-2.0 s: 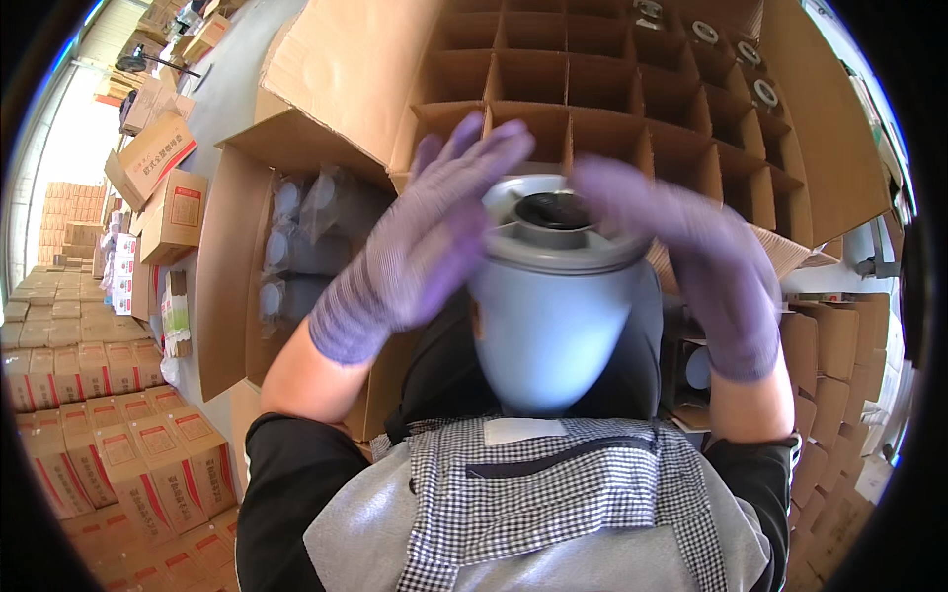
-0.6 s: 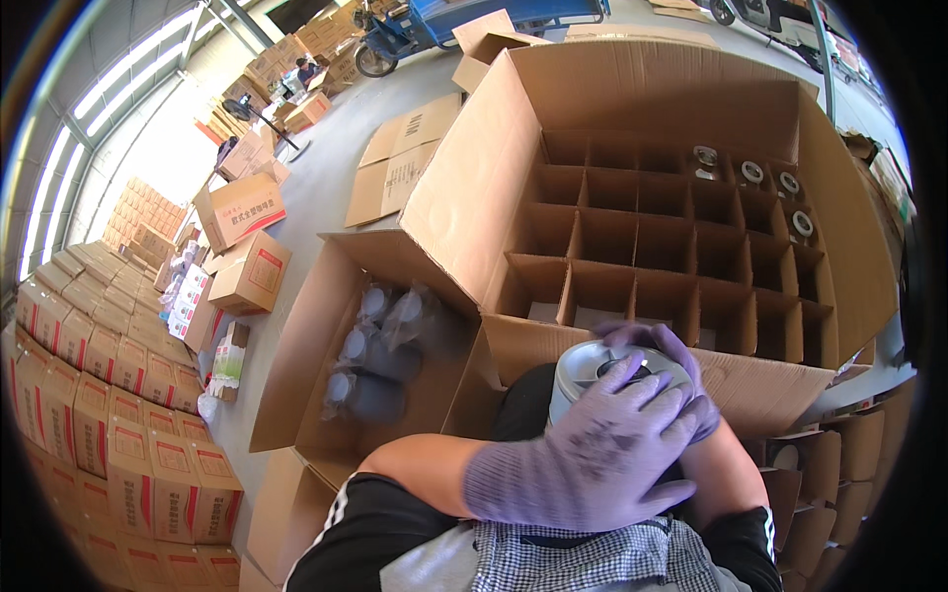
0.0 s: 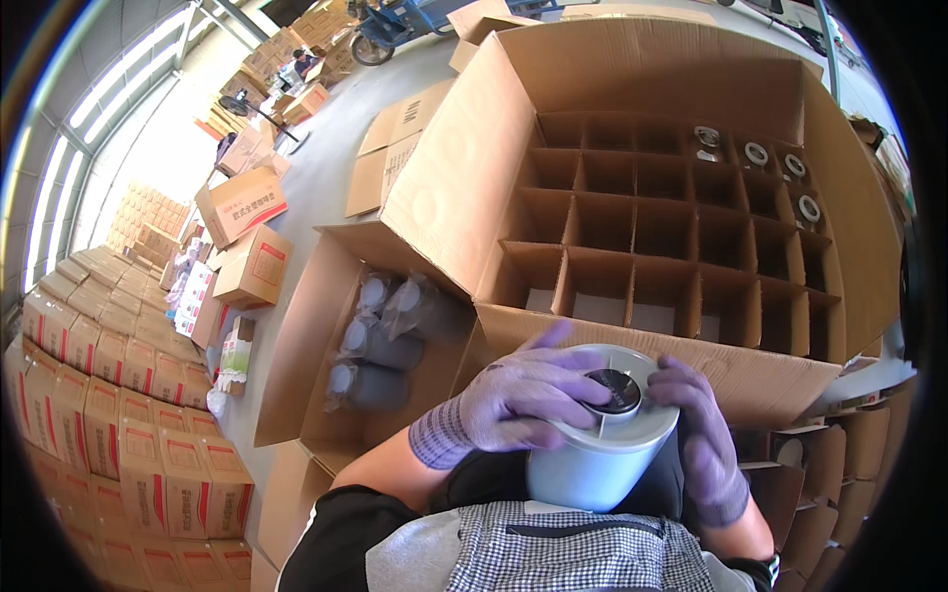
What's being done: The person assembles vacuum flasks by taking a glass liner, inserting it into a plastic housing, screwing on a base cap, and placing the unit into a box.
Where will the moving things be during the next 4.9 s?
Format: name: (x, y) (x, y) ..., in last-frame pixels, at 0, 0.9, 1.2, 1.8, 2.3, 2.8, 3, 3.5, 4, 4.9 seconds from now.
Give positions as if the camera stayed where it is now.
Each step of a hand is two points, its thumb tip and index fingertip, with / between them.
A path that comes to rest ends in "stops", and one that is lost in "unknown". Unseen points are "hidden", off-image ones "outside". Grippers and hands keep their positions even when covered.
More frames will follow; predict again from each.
light blue flask housing: (590, 466) (593, 469) (607, 463) (569, 488) (574, 485) (646, 439) (609, 495) (649, 522) (653, 534) (639, 521)
grey base cap with black plug: (610, 397) (609, 395) (613, 386) (584, 414) (588, 409) (647, 382) (612, 414) hidden hidden (729, 569)
left hand: (590, 449)/(613, 413) (580, 416)/(600, 389) (635, 459)/(642, 392) (560, 438)/(584, 410) (584, 452)/(588, 417) (660, 446)/(656, 390) (614, 469)/(616, 426) (631, 466)/(629, 427) (647, 478)/(639, 441) (642, 463)/(651, 449)
right hand: (692, 407)/(657, 380) (694, 405)/(668, 383) (656, 358)/(634, 344) (669, 425)/(651, 396) (664, 420)/(653, 397) (666, 345)/(635, 340) (682, 404)/(658, 392) (740, 559)/(749, 536) (739, 584)/(751, 565) (738, 588)/(737, 580)

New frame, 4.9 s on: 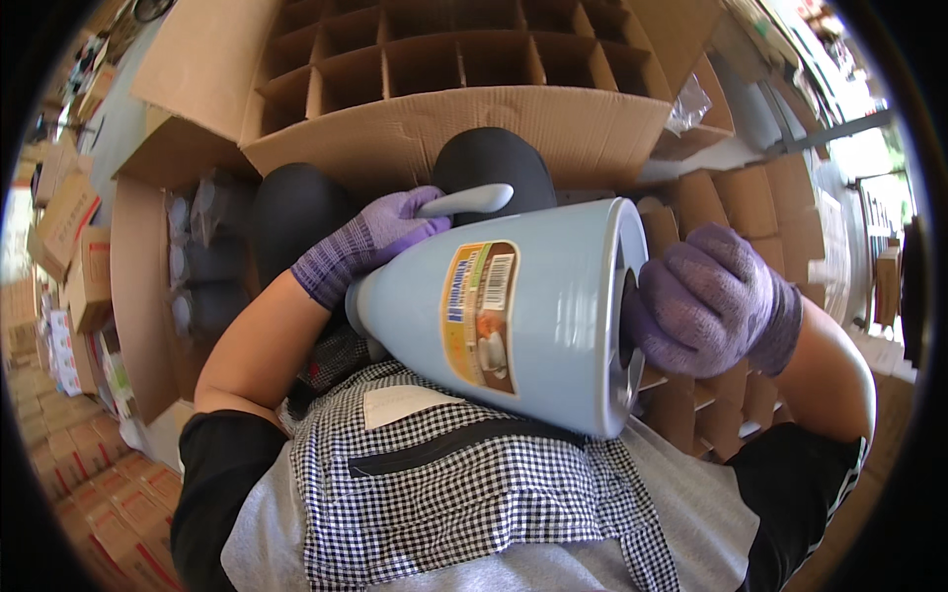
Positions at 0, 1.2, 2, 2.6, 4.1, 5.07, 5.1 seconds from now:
light blue flask housing: (496, 308) (372, 210) (395, 209) (395, 209) (310, 190) (632, 575) (633, 569)
grey base cap with black plug: (628, 317) hidden hidden (419, 153) hidden hidden hidden
clear plastic bag: (204, 311) (194, 315) (74, 272) (261, 42) (301, 230) (625, 569) (627, 562)
left hand: (446, 231)/(455, 218) (183, 297)/(180, 305) unknown
right hand: (645, 312)/(631, 294) (258, 151)/(298, 139) (148, 262)/(135, 211) (369, 62)/(370, 37) (290, 161)/(286, 151) outside outside

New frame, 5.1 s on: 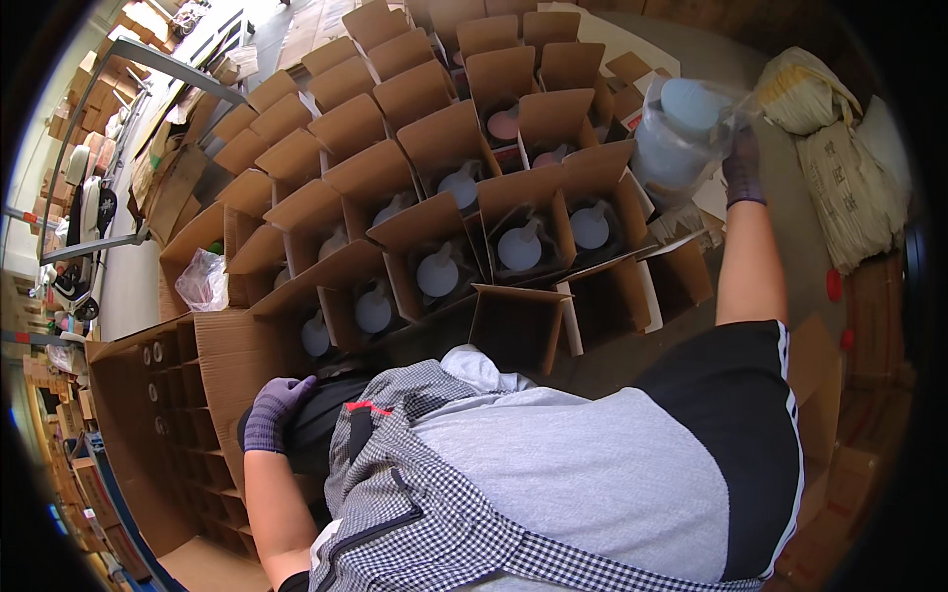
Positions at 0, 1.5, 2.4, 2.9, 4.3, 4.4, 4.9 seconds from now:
light blue flask housing: (681, 141) (675, 173) hidden hidden hidden hidden hidden
clear plastic bag: (687, 144) (678, 168) hidden hidden hidden hidden hidden
light blue flask housing: outside outside outside outside (319, 466) (324, 466) (312, 486)
grey base cap with black plug: hidden hidden hidden hidden (227, 511) (219, 506) (200, 503)
left hand: (313, 378)/(304, 392) (308, 389)/(300, 402) (321, 381)/(316, 386) (373, 589)/outside (276, 529)/(253, 529) (243, 523)/(219, 518) (215, 532)/(203, 493)
right hand: (732, 115)/(725, 110) (706, 139)/(699, 135) (688, 145)/(688, 144) (253, 359)/(246, 366) (219, 500)/(221, 489) (204, 490)/(210, 488) (190, 487)/(200, 488)

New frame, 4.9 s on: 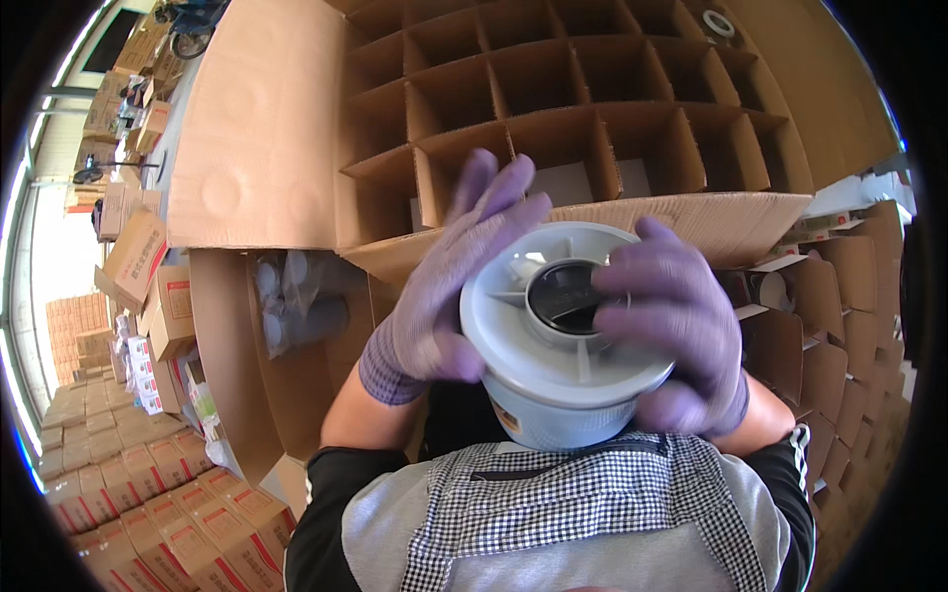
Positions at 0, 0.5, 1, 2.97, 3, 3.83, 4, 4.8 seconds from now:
light blue flask housing: (560, 417) (563, 425) (554, 344) (519, 314) (518, 315) (525, 308) (526, 310) (525, 345)
grey base cap with black plug: (567, 308) (566, 316) (479, 57) (491, 89) stops
left hand: (502, 425)/(549, 223) (537, 422)/(587, 222) (478, 69)/(477, 62) outside outside outside outside outside
right hand: (665, 392)/(606, 291) (644, 390)/(599, 278) (535, 134)/(520, 35) (527, 240)/(504, 225) (528, 242)/(504, 225) (538, 236)/(512, 233) (539, 236)/(511, 230) (608, 179)/(570, 130)

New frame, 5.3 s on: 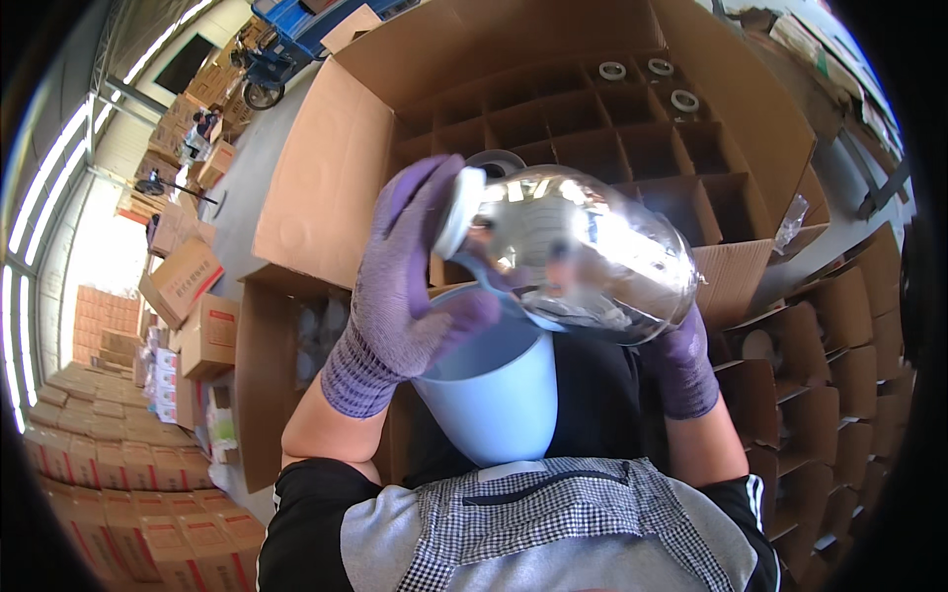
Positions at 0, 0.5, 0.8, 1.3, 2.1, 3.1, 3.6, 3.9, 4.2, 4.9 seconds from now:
light blue flask housing: (493, 388) (493, 388) (537, 386) (634, 451) (600, 448) (475, 412) (485, 382) (485, 382) (493, 433) (489, 411)
grey base cap with black plug: (495, 163) (495, 163) (495, 163) (495, 163) (495, 163) (495, 163) (477, 199) (402, 235) (469, 354) (479, 340)
silver glass liner: (578, 252) (627, 263) (744, 309) (712, 427) hidden (468, 363) (477, 379) (477, 379) hidden hidden
left hand: (500, 292)/(447, 162) (425, 352)/(409, 179) (518, 482)/(471, 341) (563, 496)/(623, 390) (498, 438)/(475, 385) (438, 378)/(463, 344) (382, 285)/(438, 256) (391, 266)/(399, 208) (430, 458)/(483, 359) (382, 319)/(461, 286)
right hand: (633, 338)/(639, 238) (753, 330)/(677, 259) (784, 355)/(774, 319) (723, 450)/(704, 398) (668, 479)/(674, 440) (533, 364)/(523, 339) (470, 206)/(453, 181) (444, 201)/(449, 193) (555, 286)/(523, 245) (540, 285)/(498, 272)

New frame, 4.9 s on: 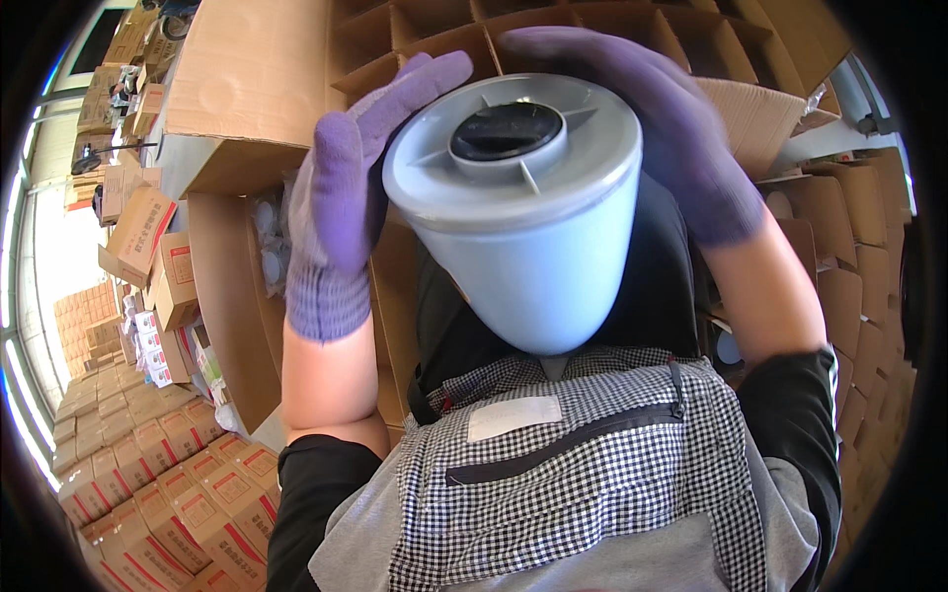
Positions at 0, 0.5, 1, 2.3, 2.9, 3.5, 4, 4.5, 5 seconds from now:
light blue flask housing: (533, 259) (451, 160) (553, 249) (530, 229) (593, 224) (539, 274) (555, 241) (521, 249) (523, 255)
grey base cap with black plug: (511, 148) (470, 121) (540, 131) (518, 104) (585, 114) (534, 160) (548, 83) (509, 119) (505, 127)
left hand: (350, 116)/(467, 79) (724, 300)/(643, 105) (488, 152)/(488, 50) (481, 210)/(475, 137) (630, 243)/(584, 122) (547, 279)/(514, 192) (578, 161)/(540, 91) (411, 177)/(456, 149) (434, 213)/(463, 167)
right hand: (608, 57)/(529, 49) (563, 77)/(511, 77) (611, 80)/(532, 77) (604, 143)/(551, 92) (587, 75)/(520, 83) (613, 165)/(560, 129) (526, 48)/(488, 60) (597, 132)/(554, 93) (603, 141)/(573, 124)

